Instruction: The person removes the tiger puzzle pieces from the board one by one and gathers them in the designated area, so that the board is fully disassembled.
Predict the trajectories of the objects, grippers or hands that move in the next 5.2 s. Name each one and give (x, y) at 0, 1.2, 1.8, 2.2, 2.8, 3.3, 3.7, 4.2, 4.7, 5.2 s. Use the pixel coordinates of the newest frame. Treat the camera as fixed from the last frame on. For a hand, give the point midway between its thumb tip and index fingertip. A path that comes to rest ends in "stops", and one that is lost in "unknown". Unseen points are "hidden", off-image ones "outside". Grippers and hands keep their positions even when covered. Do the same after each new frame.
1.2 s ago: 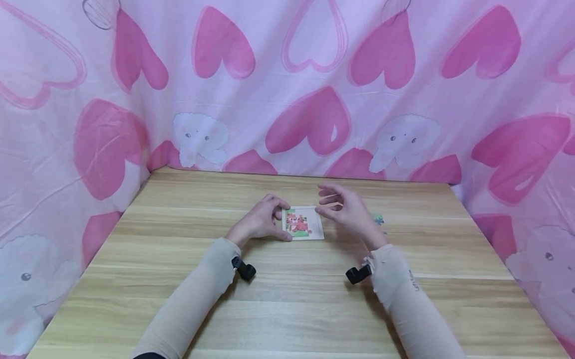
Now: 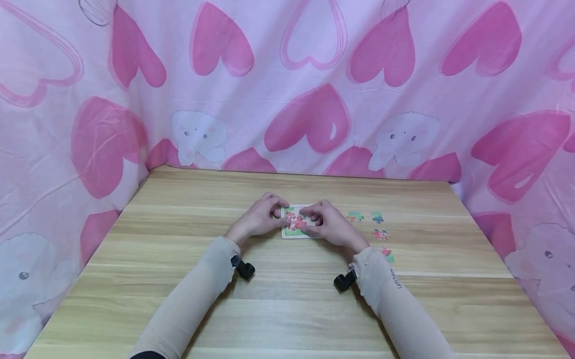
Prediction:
pink and red puzzle piece: (301, 220) (300, 218) (301, 219) (301, 219) (301, 219) (303, 216) (319, 202) (350, 195) (360, 222) (360, 231)
right hand: (301, 221) (303, 219) (303, 219) (303, 219) (303, 218) (304, 216) (321, 201) (352, 195) (365, 223) (362, 232)

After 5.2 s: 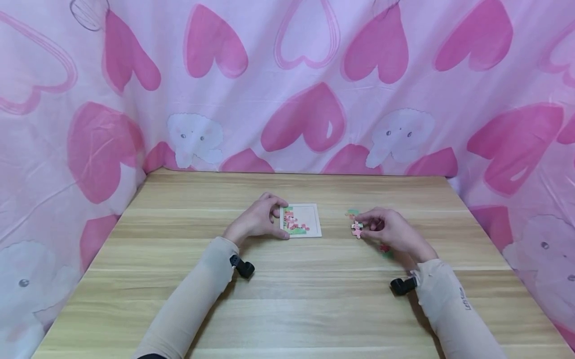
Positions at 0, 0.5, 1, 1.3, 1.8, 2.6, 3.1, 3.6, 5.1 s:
right hand: (360, 229) (360, 230) (359, 231) (359, 231) (359, 231) (350, 205) (324, 202) (311, 213) (303, 232)

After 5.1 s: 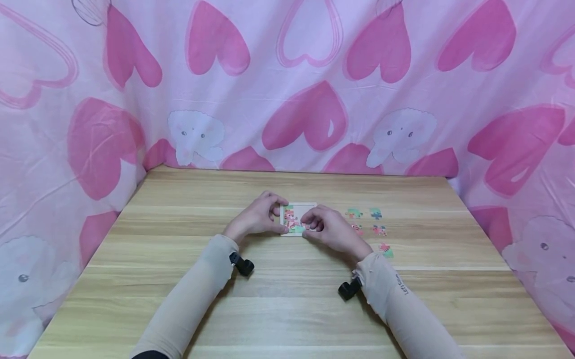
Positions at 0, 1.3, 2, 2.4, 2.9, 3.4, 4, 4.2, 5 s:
green and red edge puzzle piece: (299, 228) (299, 227) (299, 227) (300, 227) (308, 214) (330, 202) (356, 198) (359, 208) (361, 241)
right hand: (303, 230) (304, 229) (304, 228) (304, 227) (313, 216) (334, 204) (360, 200) (364, 208) (367, 244)

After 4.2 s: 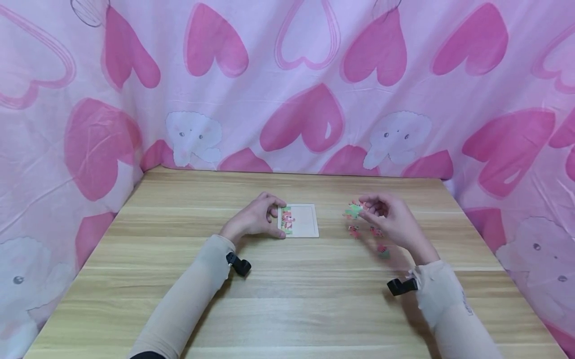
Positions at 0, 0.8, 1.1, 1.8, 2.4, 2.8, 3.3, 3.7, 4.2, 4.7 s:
green and red edge puzzle piece: (356, 208) (358, 242) (357, 248) stops
right hand: (361, 209) (364, 245) (362, 250) (363, 252) (362, 251) (363, 241) (352, 211) (328, 193) (306, 192) (292, 211)

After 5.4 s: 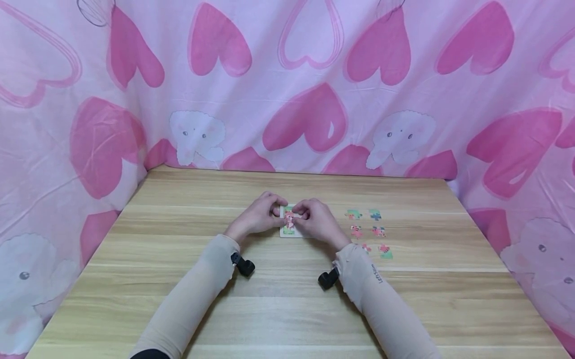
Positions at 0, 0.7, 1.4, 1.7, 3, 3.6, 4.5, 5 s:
green and pink corner puzzle piece: (288, 210) (288, 209) (288, 210) (288, 209) (291, 210) (290, 211) (334, 193) (335, 205)
right hand: (293, 218) (293, 217) (292, 211) (292, 211) (295, 212) (295, 213) (339, 195) (341, 206)

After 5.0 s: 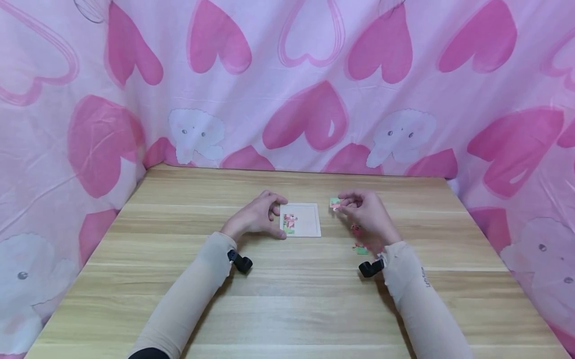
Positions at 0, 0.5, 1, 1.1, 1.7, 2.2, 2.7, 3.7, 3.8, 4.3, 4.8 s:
right hand: (341, 205) (339, 211) (338, 213) (338, 213) (338, 213) (337, 213) (336, 211) (303, 201) (301, 202) (293, 218) (292, 222)

